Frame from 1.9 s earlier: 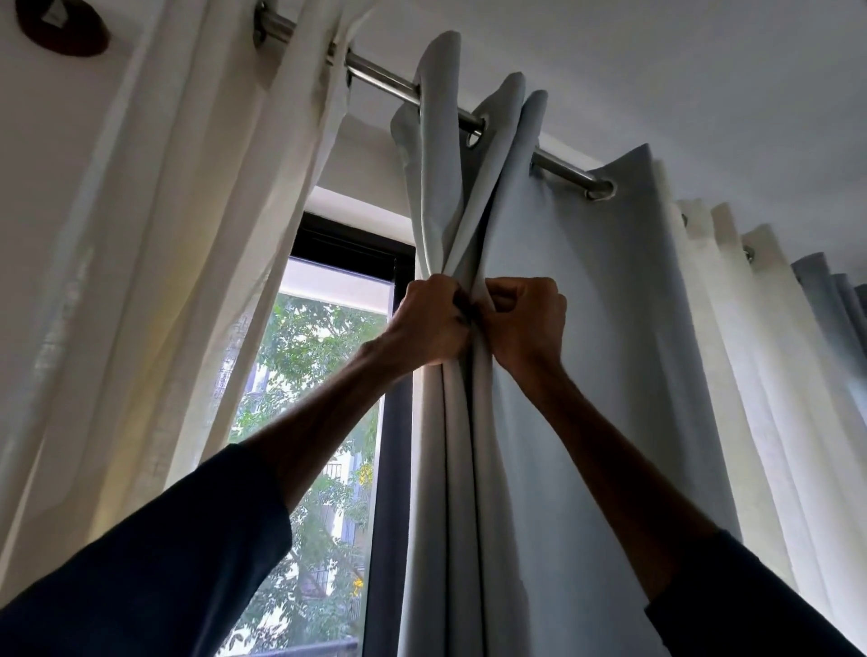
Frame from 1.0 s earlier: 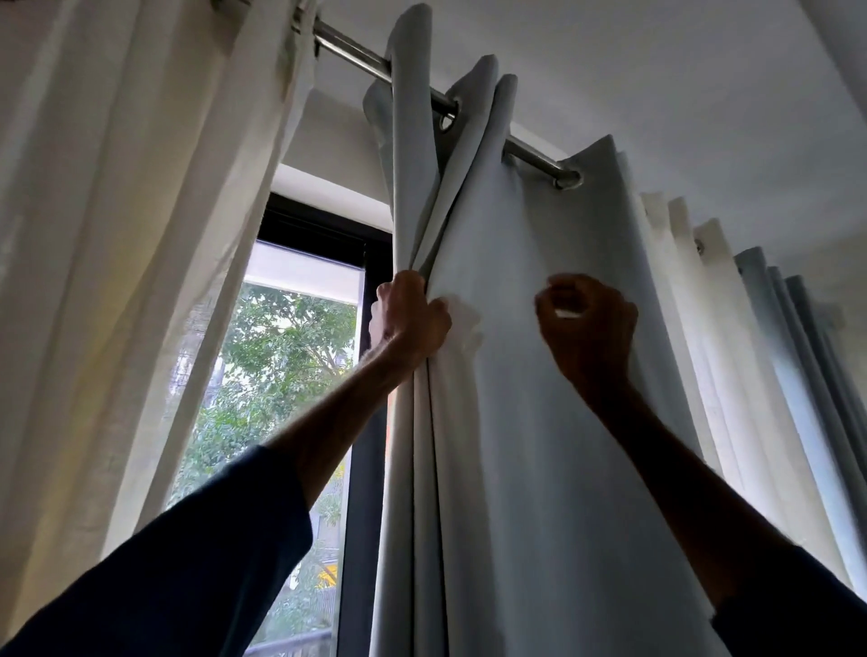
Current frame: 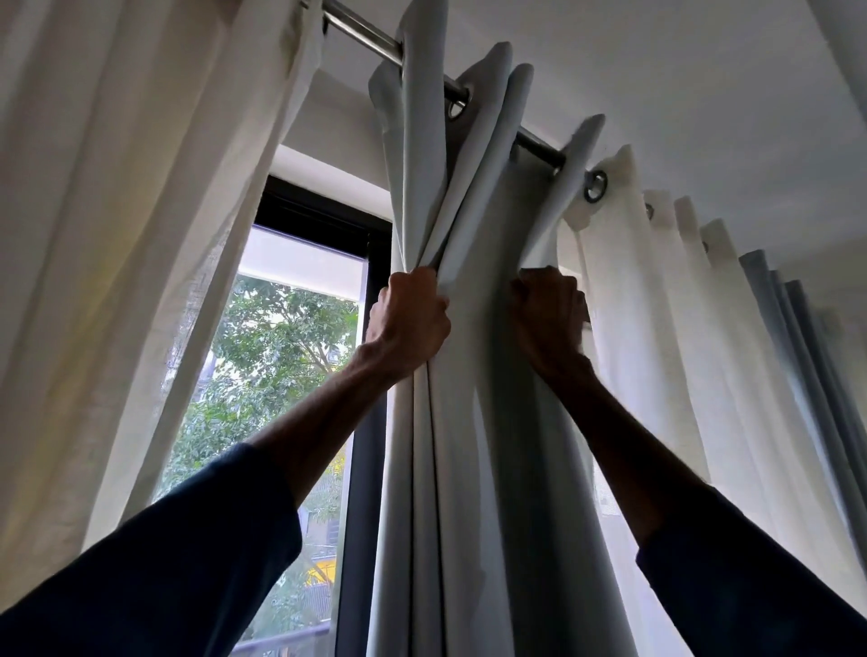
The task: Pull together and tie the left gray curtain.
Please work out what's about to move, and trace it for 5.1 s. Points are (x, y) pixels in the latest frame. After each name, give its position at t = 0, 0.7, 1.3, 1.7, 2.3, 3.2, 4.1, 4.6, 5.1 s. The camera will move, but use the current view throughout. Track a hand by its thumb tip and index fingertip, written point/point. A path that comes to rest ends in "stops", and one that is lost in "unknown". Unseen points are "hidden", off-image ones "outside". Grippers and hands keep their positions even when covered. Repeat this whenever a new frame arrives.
gray curtain: (488, 386) (463, 401) (471, 429) (472, 444) (482, 431) (464, 424) (428, 493) (433, 501) (453, 546)
left hand: (442, 301)/(429, 303) (453, 309)/(435, 304) (454, 315)/(442, 319) (451, 307)/(458, 270) (448, 307)/(446, 329) (459, 335)/(441, 312) (470, 341)/(431, 356) (469, 379)/(450, 362) (473, 387)/(434, 379)
right hand: (522, 285)/(517, 308) (469, 295)/(475, 327) (459, 317)/(458, 313) (460, 311)/(458, 315) (473, 331)/(464, 329) (500, 361)/(533, 361) (442, 402)/(444, 408) (470, 380)/(454, 386) (475, 391)/(453, 415)

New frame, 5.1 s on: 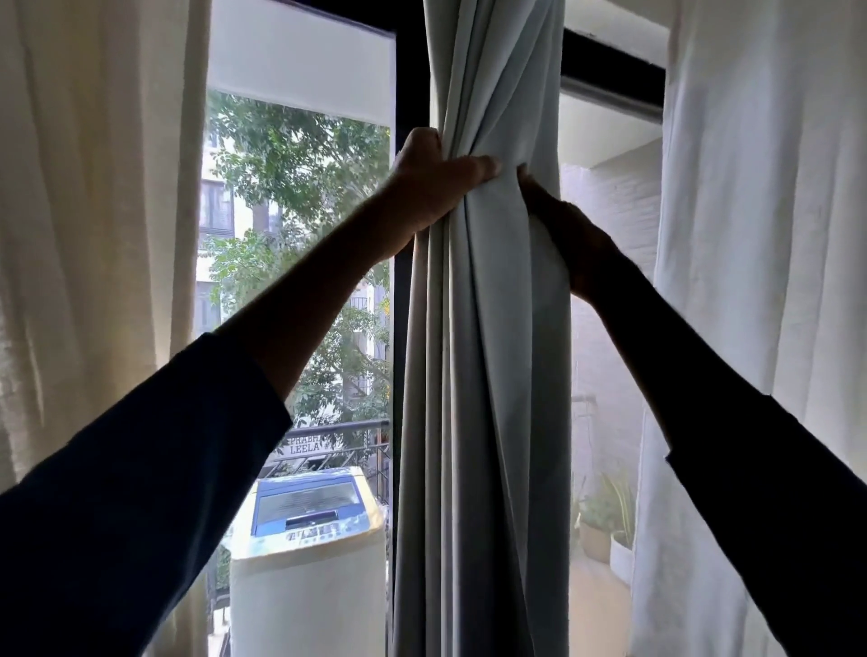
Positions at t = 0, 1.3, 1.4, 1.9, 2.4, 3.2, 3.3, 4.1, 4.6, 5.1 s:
gray curtain: (485, 325) (558, 517) (560, 527) (545, 538) (534, 545) (501, 565) (502, 568) (493, 599) (506, 620) (485, 639)
left hand: (509, 162)/(467, 161) (552, 411)/(505, 399) (554, 457)/(504, 431) (557, 590)/(520, 569) (580, 567)/(531, 584) (551, 644)/outside (557, 653)/outside outside outside outside
right hand: (512, 168)/(490, 206) (554, 433)/(543, 445) (558, 473)/(550, 485) (580, 641)/(547, 590) outside/(517, 612) (540, 653)/(538, 623) (542, 645)/(536, 619) outside outside outside

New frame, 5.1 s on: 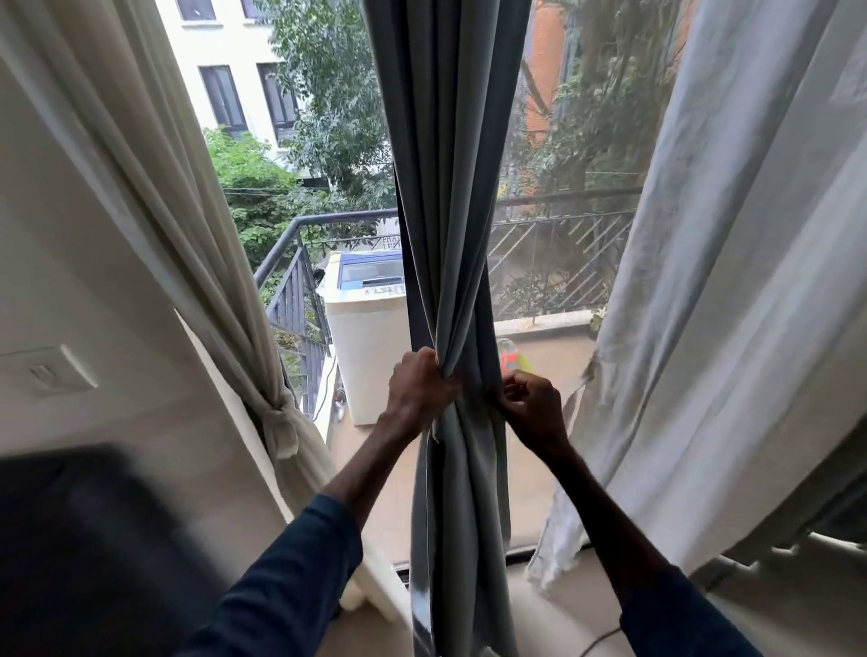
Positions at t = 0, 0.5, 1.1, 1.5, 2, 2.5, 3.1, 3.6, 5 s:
gray curtain: (451, 312) (469, 312) (469, 305) (469, 307) (464, 308) (470, 299) (447, 302) (470, 287) (466, 272)
gray fabric tieback strap: hidden hidden hidden hidden hidden (479, 456) (545, 426) (508, 360) (449, 350)
left hand: (454, 375)/(437, 373) (482, 361)/(472, 378) (474, 358)/(466, 356) (477, 363)/(470, 365) (475, 358)/(464, 357) (484, 360)/(468, 359) (459, 337)/(439, 335) (479, 354)/(460, 363) (467, 326)/(460, 333)
right hand: (486, 393)/(495, 395) (471, 410)/(464, 392) (488, 411)/(477, 386) (458, 441)/(464, 405) (483, 418)/(483, 413) (469, 430)/(486, 438) (523, 416)/(529, 429) (522, 352)/(522, 348) (447, 355)/(448, 355)

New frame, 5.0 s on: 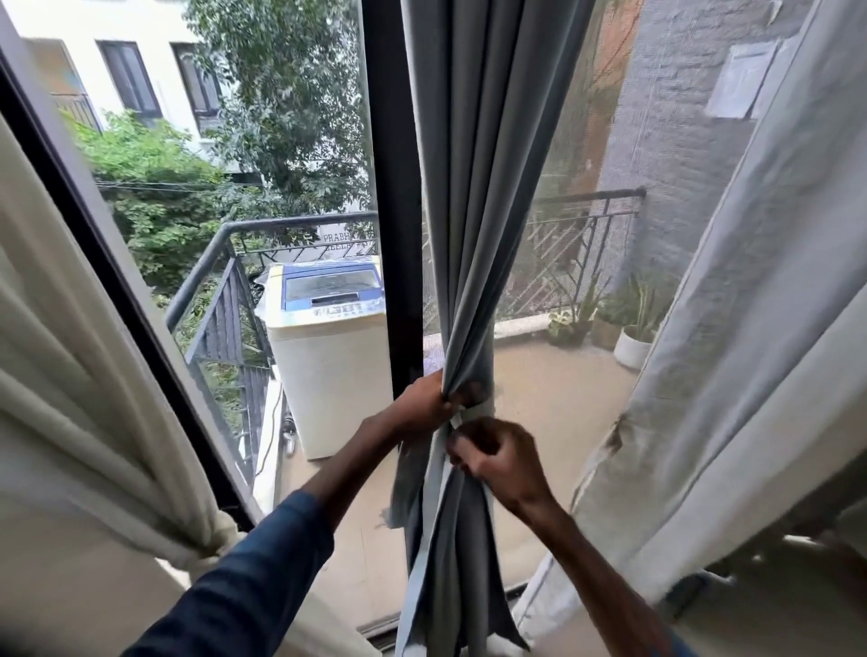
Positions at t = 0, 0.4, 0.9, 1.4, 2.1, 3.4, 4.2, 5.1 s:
gray curtain: (467, 318) (456, 331) (455, 333) (453, 332) (471, 325) (462, 345) (456, 359) (472, 364)
gray fabric tieback strap: (454, 427) (446, 447) (472, 429) (453, 434) (465, 449) (460, 429) (457, 434) (472, 448)
left hand: (476, 392)/(462, 397) (458, 401)/(459, 392) (468, 397)/(456, 393) (439, 418)/(452, 396) (451, 420)/(453, 417) (450, 398)/(449, 393) (445, 404)/(442, 402) (479, 424)/(443, 420)
right hand: (455, 438)/(456, 437) (442, 458)/(438, 474) (525, 416)/(537, 399) (475, 406)/(464, 384) (472, 438)/(471, 437) (478, 448)/(470, 450) (480, 444)/(468, 444) (490, 484)/(503, 481)

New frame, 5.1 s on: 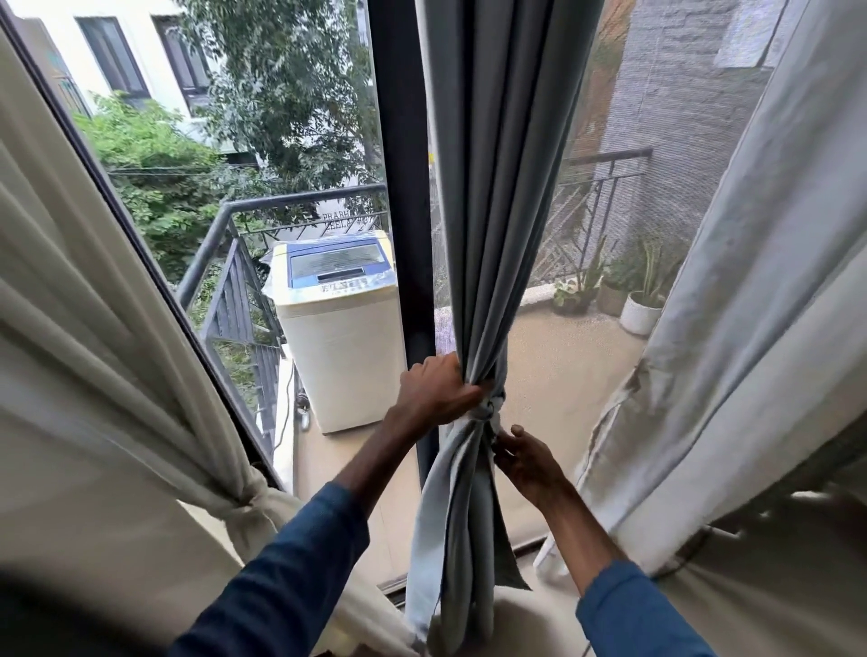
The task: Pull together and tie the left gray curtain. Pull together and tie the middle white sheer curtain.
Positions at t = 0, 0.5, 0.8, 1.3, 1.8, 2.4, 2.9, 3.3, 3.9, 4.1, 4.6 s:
gray curtain: (484, 318) (495, 323) (516, 301) hidden hidden hidden hidden hidden hidden hidden hidden
white sheer curtain: (752, 305) (752, 305) (752, 305) (752, 305) hidden hidden outside outside outside outside outside
left hand: (491, 381)/(456, 379) (502, 408)/(483, 405) (581, 401)/(558, 385) outside unknown
right hand: (502, 440)/(515, 435) (516, 421)/(520, 412) (589, 371)/(588, 358) outside outside unknown

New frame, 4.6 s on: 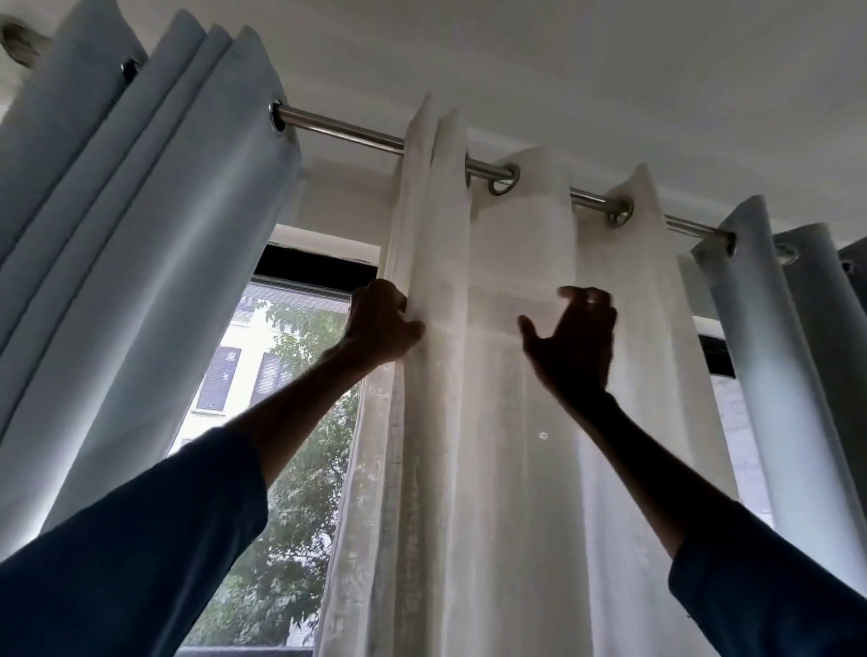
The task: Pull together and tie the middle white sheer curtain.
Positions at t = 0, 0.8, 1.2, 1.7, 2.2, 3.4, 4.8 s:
white sheer curtain: (522, 400) (500, 395) (512, 413) (528, 413) (529, 406) (452, 420) (463, 431)
left hand: (424, 324)/(401, 333) (385, 304)/(407, 302) (413, 303)/(428, 314) (450, 307)/(427, 319) (437, 309)/(415, 321) (446, 340)/(430, 342) (442, 378)/(439, 352)
right hand: (524, 321)/(562, 300) (442, 275)/(440, 279) (420, 297)/(444, 318) (443, 355)/(432, 354) (601, 344)/(681, 341) (448, 339)/(453, 355) (513, 391)/(530, 377)

